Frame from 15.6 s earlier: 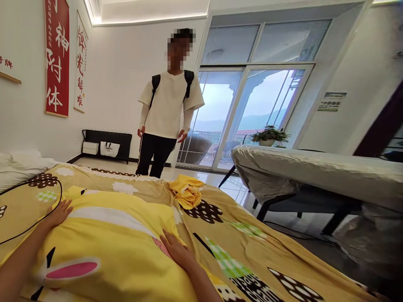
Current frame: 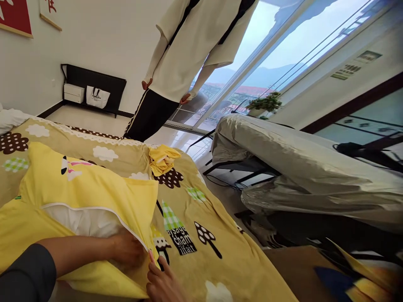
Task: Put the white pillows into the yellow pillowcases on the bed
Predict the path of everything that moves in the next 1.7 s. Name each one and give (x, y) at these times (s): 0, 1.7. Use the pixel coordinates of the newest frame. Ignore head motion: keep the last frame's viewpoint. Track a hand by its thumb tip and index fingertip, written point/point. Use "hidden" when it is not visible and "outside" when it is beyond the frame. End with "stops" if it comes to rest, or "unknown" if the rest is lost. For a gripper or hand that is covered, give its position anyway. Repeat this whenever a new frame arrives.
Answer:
yellow pillowcase with rabbit print: (91, 206) (87, 220)
right hand: (147, 286)/(146, 288) (149, 259)/(150, 262)

